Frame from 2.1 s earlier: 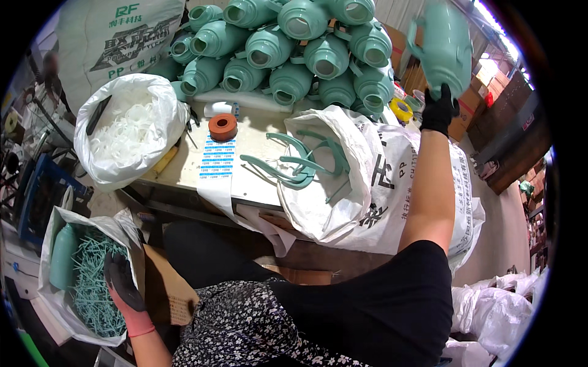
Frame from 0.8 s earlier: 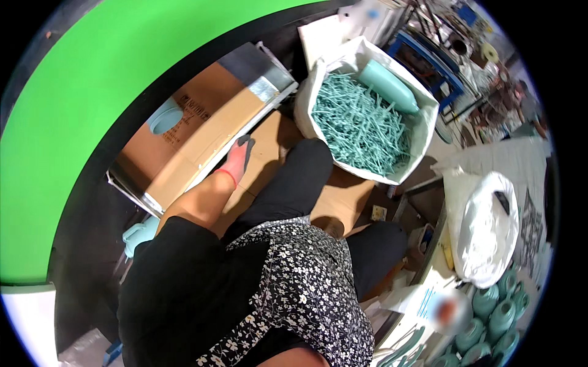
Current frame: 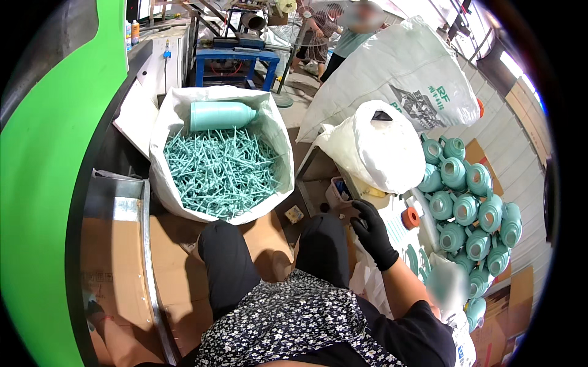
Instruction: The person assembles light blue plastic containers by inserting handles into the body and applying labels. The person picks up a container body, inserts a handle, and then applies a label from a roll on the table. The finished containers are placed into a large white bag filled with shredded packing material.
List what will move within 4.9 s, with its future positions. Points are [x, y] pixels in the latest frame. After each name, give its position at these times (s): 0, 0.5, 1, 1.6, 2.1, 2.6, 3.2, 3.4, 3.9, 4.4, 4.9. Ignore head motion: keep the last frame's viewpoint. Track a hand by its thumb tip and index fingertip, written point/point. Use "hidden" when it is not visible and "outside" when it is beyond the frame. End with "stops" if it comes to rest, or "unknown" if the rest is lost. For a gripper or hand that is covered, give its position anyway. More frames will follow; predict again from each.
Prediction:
light blue thermos shell with side grip: [96, 295] [103, 283] [148, 220] [200, 210] [227, 216] [244, 225] [284, 229] [289, 230] [288, 235] [280, 220] [285, 217]
left hand: [83, 303]/[88, 299] [102, 305]/[106, 296] [133, 276]/[141, 264] [153, 262]/[162, 251] [159, 266]/[167, 253] [166, 268]/[175, 255] [179, 277]/[188, 263] [185, 268]/[195, 255] [214, 252]/[220, 239] [234, 268]/[223, 245] [245, 267]/[234, 243]
right hand: [355, 222]/[355, 203] [331, 231]/[331, 214] [325, 241]/[325, 223] [325, 234]/[324, 219] [328, 225]/[330, 207] [331, 222]/[332, 207] [338, 222]/[336, 207] [340, 217]/[333, 205] [376, 175]/[367, 164] [410, 67]/[407, 62] [435, 56]/[448, 47]

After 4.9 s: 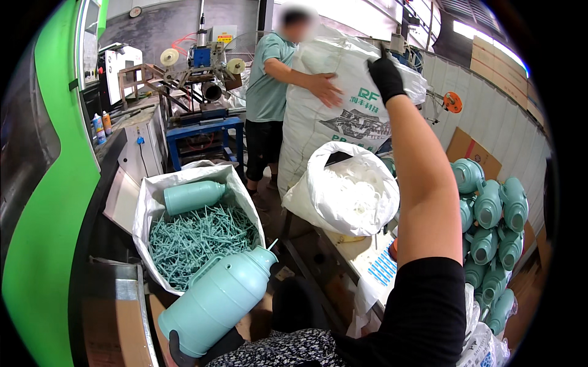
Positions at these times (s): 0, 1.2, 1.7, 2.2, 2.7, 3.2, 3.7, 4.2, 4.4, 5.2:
light blue thermos shell with side grip: [219, 300] [204, 293] [211, 294] [220, 288] [234, 282] [205, 288] [213, 282] [208, 284] stops
left hand: [205, 340]/[194, 321] [163, 333]/[174, 319] [165, 335]/[177, 322] [169, 324]/[183, 310] [167, 317]/[184, 304] [167, 322]/[183, 307] [181, 317]/[192, 298] [177, 321]/[191, 305] [175, 319]/[186, 303] [177, 322]/[182, 305]
right hand: [363, 68]/[374, 50] [372, 60]/[380, 49] [367, 84]/[373, 65] [358, 148]/[358, 140] [381, 149]/[384, 138] [383, 156]/[393, 144] [331, 199]/[323, 194] [327, 211]/[321, 201] [320, 235]/[313, 222] [297, 291]/[291, 283]

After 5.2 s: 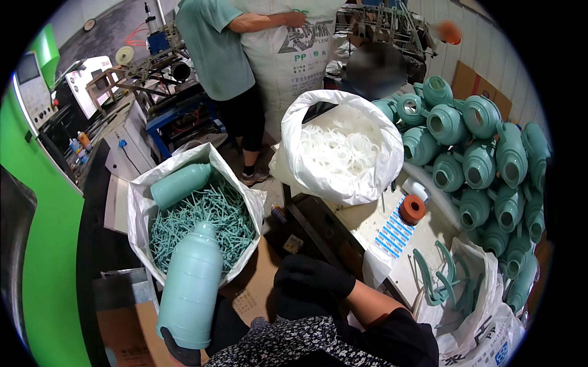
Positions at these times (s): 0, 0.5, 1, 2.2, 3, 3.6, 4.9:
light blue thermos shell with side grip: [192, 285] [190, 284] hidden hidden hidden hidden [222, 287]
right hand: [292, 278]/[285, 268] [292, 279]/[285, 269] [290, 280]/[284, 271] [289, 281]/[284, 274] [287, 283]/[285, 277] [288, 285]/[286, 279] [285, 259]/[282, 246]

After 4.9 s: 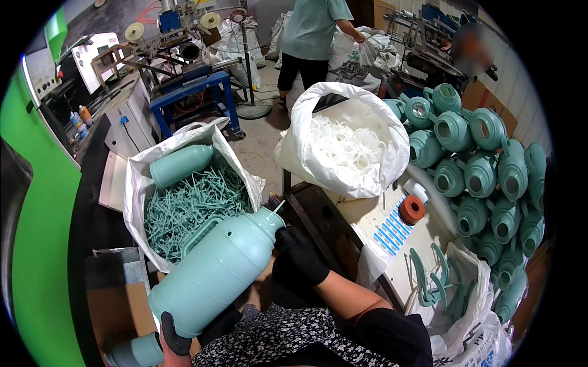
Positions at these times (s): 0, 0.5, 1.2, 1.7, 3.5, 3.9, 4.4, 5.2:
light blue thermos shell with side grip: [217, 272] [210, 277] [196, 243] [193, 224] [157, 292] [161, 291] [168, 287] [177, 292]
left hand: [166, 314]/[171, 297] [157, 312]/[165, 294] [147, 272]/[147, 264] [194, 254]/[185, 231] [199, 301]/[173, 271] [209, 306]/[191, 278] [218, 318]/[213, 297] [197, 311]/[186, 290]
right hand: [281, 247]/[279, 233] [279, 234]/[272, 231] [251, 222]/[248, 223] [227, 236]/[218, 224] [198, 294]/[190, 282] [206, 297]/[198, 291] [233, 312]/[217, 307] [235, 314]/[231, 311]

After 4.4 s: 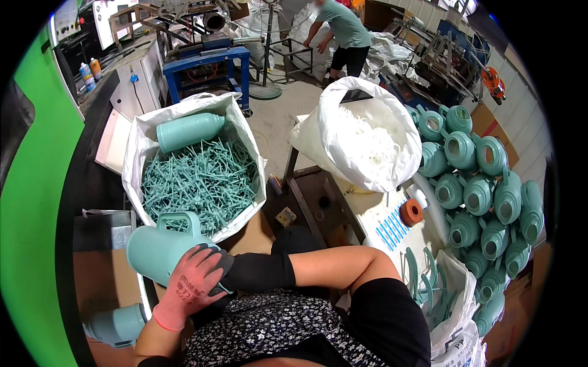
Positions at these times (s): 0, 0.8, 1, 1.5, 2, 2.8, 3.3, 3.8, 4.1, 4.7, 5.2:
light blue thermos shell with side grip: [171, 256] [180, 262] [180, 268] [183, 269] [170, 261] [208, 243] [223, 243] [216, 243] stops
left hand: [222, 294]/[221, 270] [201, 284]/[192, 261] [124, 251]/[111, 239] [129, 246]/[121, 241] [112, 219]/[117, 213] [172, 170]/[177, 168] [182, 170]/[185, 166] [179, 170]/[183, 170] [177, 172]/[180, 169] [177, 171]/[181, 171] [171, 175]/[176, 172]
right hand: [238, 289]/[222, 282] [237, 291]/[233, 287] [219, 297]/[215, 294] [216, 287]/[212, 284] [290, 278]/[283, 272] [384, 258]/[387, 252] [391, 253]/[393, 247] [372, 259]/[382, 250] [378, 252]/[380, 252] [377, 253]/[380, 252] [374, 242]/[378, 239]

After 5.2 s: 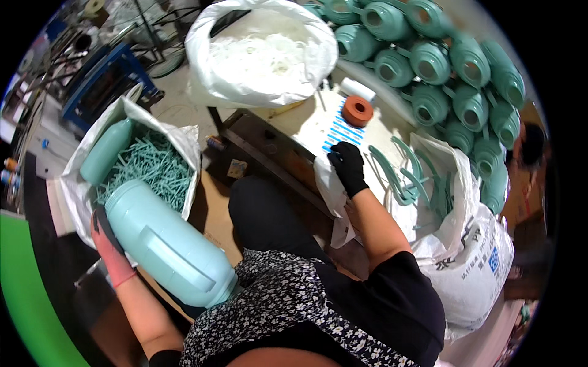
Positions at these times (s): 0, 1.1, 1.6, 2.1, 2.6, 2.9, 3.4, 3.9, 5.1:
light blue thermos shell with side grip: [170, 244] [171, 248] [171, 247] [181, 228] [187, 229] [175, 240] [173, 238] [155, 221] [143, 198]
small blue and white label: hidden hidden hidden [185, 180] [175, 195] [152, 212] [144, 213] [129, 196] [122, 172]
left hand: [98, 211]/[103, 204] [100, 216]/[104, 210] [100, 216]/[104, 209] [121, 179]/[122, 170] [134, 171]/[134, 163] [106, 197]/[109, 191] [98, 204]/[101, 197] [93, 185]/[97, 180] [94, 156]/[99, 152]
right hand: [331, 156]/[334, 150] [330, 164]/[332, 148] [331, 163]/[333, 147] [194, 177]/[193, 177] [176, 198]/[186, 190] [256, 161]/[260, 151] [302, 142]/[299, 125] [308, 147]/[302, 128] [309, 150]/[304, 132]

